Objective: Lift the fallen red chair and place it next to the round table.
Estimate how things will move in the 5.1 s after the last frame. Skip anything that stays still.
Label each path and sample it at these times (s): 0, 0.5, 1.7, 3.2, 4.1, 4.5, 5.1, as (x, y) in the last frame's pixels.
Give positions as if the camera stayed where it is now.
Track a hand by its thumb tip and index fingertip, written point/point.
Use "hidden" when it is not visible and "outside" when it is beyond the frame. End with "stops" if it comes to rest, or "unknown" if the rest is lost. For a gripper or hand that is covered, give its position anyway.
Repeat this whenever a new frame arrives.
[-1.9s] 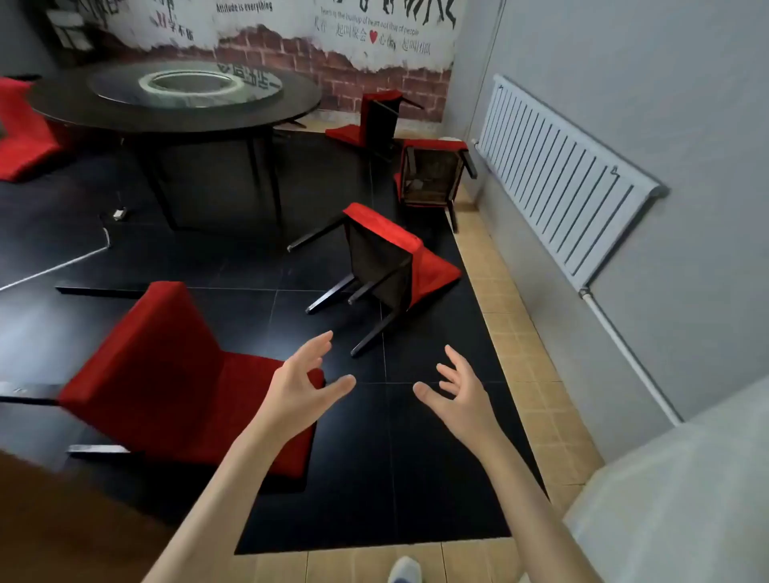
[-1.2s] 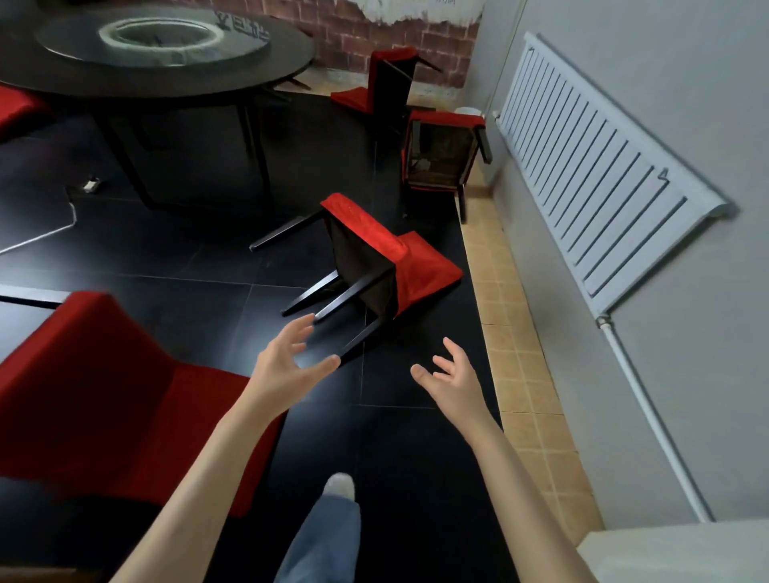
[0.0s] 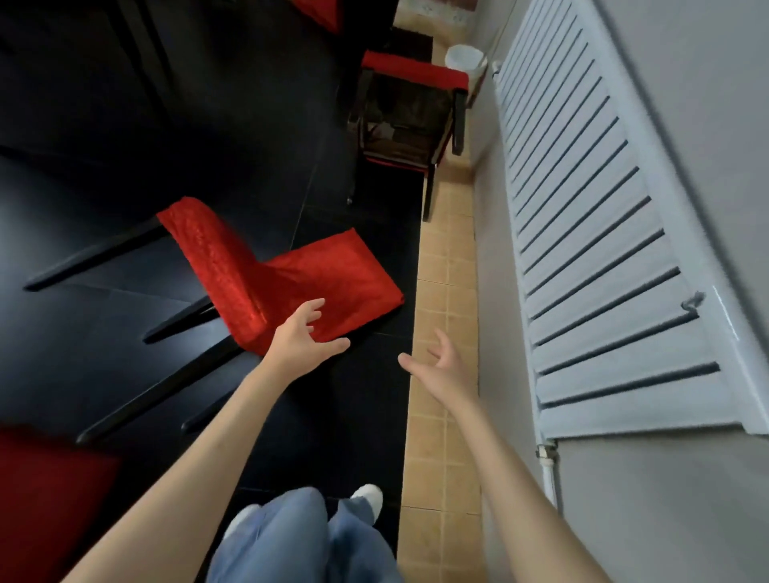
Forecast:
red covered chair: (246, 295) (246, 295) (246, 295) (297, 305) (295, 306) (294, 298) (282, 259)
left hand: (347, 340)/(321, 298) (366, 285)/(336, 272) (364, 322)/(342, 327) (348, 310)/(329, 340) (347, 312)/(326, 341) (344, 298)/(323, 329) (332, 262)/(306, 290)
right hand: (397, 351)/(434, 324) (405, 273)/(425, 262) (379, 310)/(391, 303) (370, 303)/(394, 301) (369, 304)/(395, 302) (369, 292)/(397, 292) (359, 255)/(392, 255)

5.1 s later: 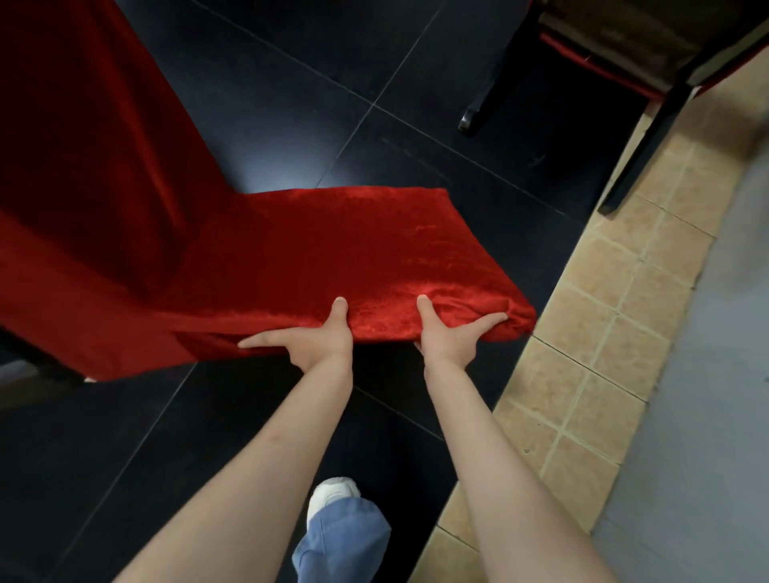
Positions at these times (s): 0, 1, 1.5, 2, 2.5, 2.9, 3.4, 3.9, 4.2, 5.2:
red covered chair: (204, 252) (135, 37) outside outside outside outside outside outside outside outside
left hand: (337, 294)/(245, 349) (302, 108)/(179, 142) (296, 79)/(174, 105) (304, 58)/(188, 94) (418, 75)/(395, 57) (446, 134)/(416, 83) (418, 144)/(398, 94) (419, 135)/(397, 96) (435, 140)/(419, 95) (457, 83)/(416, 73)
right hand: (418, 295)/(502, 316) (397, 136)/(498, 127) (392, 97)/(492, 91) (426, 88)/(498, 66) (488, 130)/(499, 78) (486, 139)/(467, 88) (488, 147)/(472, 96) (487, 144)/(479, 95) (493, 148)/(476, 101) (487, 131)/(479, 87)

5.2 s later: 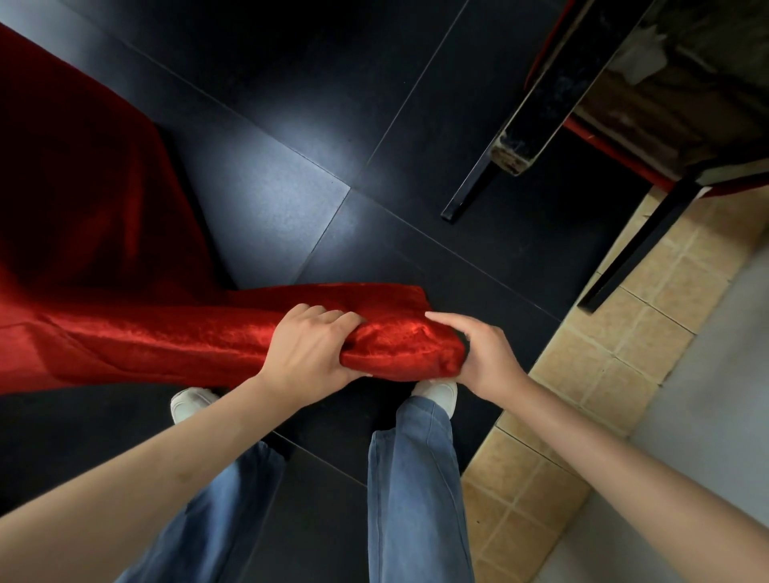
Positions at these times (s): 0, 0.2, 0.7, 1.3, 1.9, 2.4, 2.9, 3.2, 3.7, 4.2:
red covered chair: (168, 288) (182, 297) (194, 299) (116, 293) outside hidden hidden hidden hidden hidden
left hand: (386, 369)/(354, 328) (387, 385)/(374, 326) (384, 388)/(376, 318) (367, 392)/(355, 311) (214, 383)/(187, 229) outside unknown
right hand: (422, 382)/(424, 313) (425, 381)/(431, 315) (422, 368)/(431, 320) (410, 368)/(418, 321) (305, 365)/(306, 263) (103, 439)/(73, 215) outside unknown

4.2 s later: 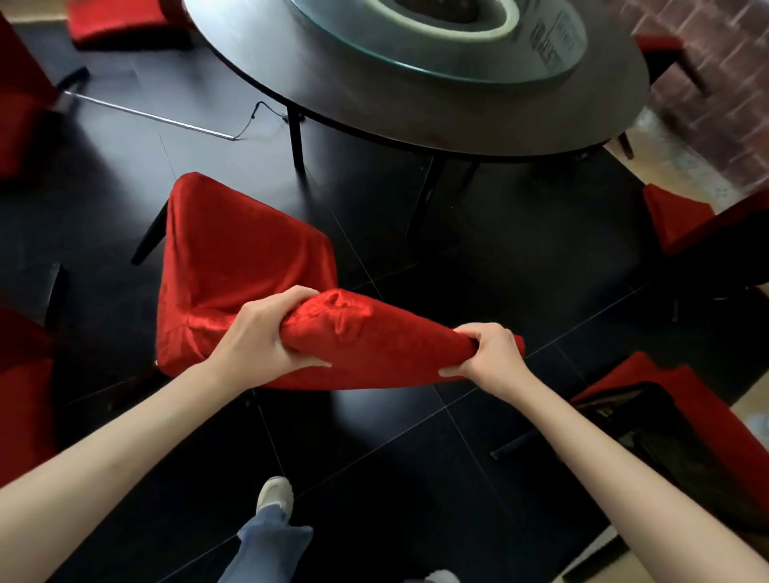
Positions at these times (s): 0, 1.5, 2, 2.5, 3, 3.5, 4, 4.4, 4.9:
red covered chair: (276, 282) (361, 305) (333, 337) (347, 369) (307, 401) (279, 428) (272, 445) (270, 468) (327, 323)
left hand: (340, 365)/(325, 299) (352, 341)/(329, 254) (321, 366)/(285, 297) (324, 405)/(287, 351) (246, 442)/(190, 391) (231, 486)/(169, 451) (214, 498)/(154, 462) (197, 498)/(137, 451) outside
right hand: (436, 376)/(439, 351) (475, 318)/(475, 291) (424, 336)/(429, 304) (439, 385)/(451, 355) (388, 399)/(398, 355) (372, 413)/(376, 360) (358, 427)/(363, 373) (331, 438)/(328, 385) (111, 414)/(110, 370)

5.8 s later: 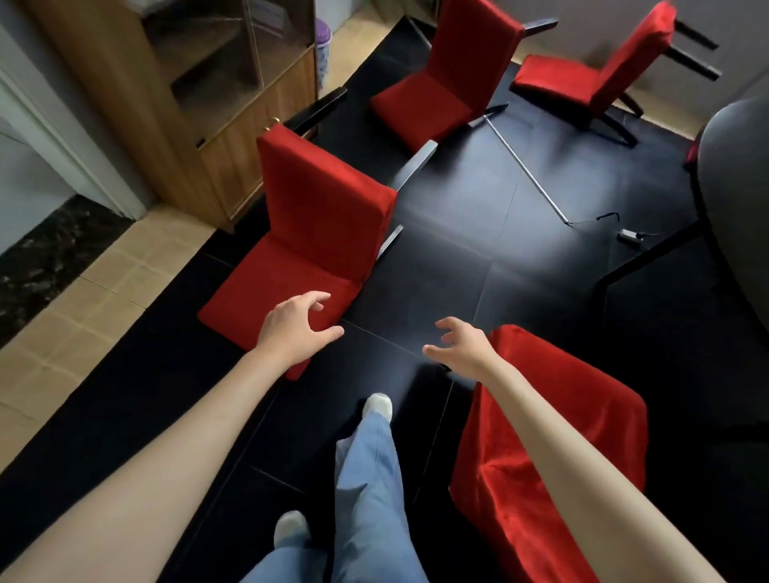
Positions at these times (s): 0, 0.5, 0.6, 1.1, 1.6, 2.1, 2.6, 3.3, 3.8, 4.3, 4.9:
red covered chair: (312, 246) (312, 246) (312, 246) (312, 246) (312, 246) (312, 246) (311, 265) stops
left hand: (341, 328)/(327, 294) (321, 260)/(295, 245) (306, 258)/(280, 247) (290, 272)/(263, 273) (316, 299)/(293, 310) (322, 327)/(297, 345) (315, 328)/(298, 358) (310, 327)/(303, 363) stops
right hand: (420, 347)/(435, 325) (386, 254)/(394, 241) (377, 250)/(384, 238) (346, 253)/(351, 243) (339, 277)/(340, 266) (335, 307)/(342, 288) (330, 305)/(350, 283) (324, 303)/(353, 285) (324, 302)/(355, 283) (327, 301)/(355, 283) (330, 297)/(356, 277)

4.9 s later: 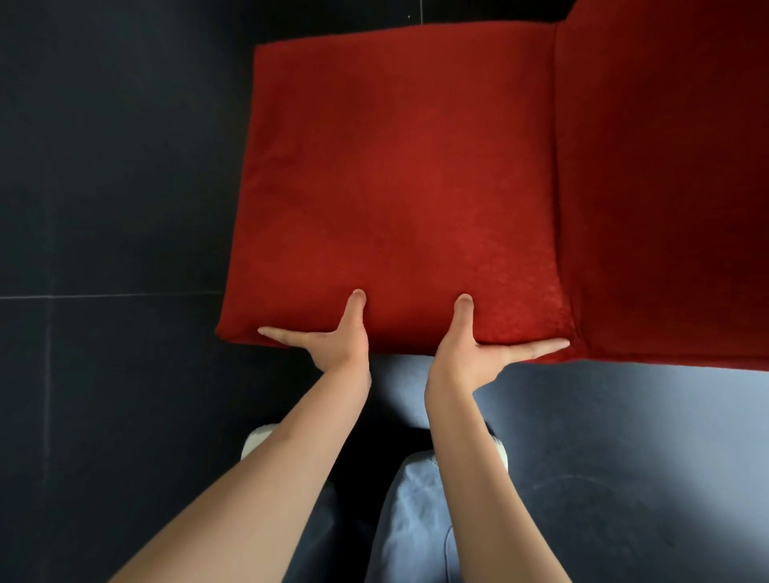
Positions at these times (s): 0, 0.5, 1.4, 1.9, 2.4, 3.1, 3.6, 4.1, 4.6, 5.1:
red covered chair: (535, 198) (522, 248) (486, 295) (451, 326) (456, 317) (470, 288) (478, 223) (489, 202) (492, 201) (511, 155)
left hand: (362, 289)/(263, 330) (322, 360)/(206, 418) (202, 442)/(22, 536) (103, 491)/outside (61, 476)/outside (5, 405)/outside outside outside outside outside
right hand: (458, 291)/(562, 334) (441, 361)/(568, 418) (347, 463)/(414, 504) (259, 506)/outside (224, 483)/outside (210, 406)/(491, 523) (200, 247)/(541, 306) (187, 163)/(524, 217) (177, 120)/(548, 168) (95, 90)/(476, 62)

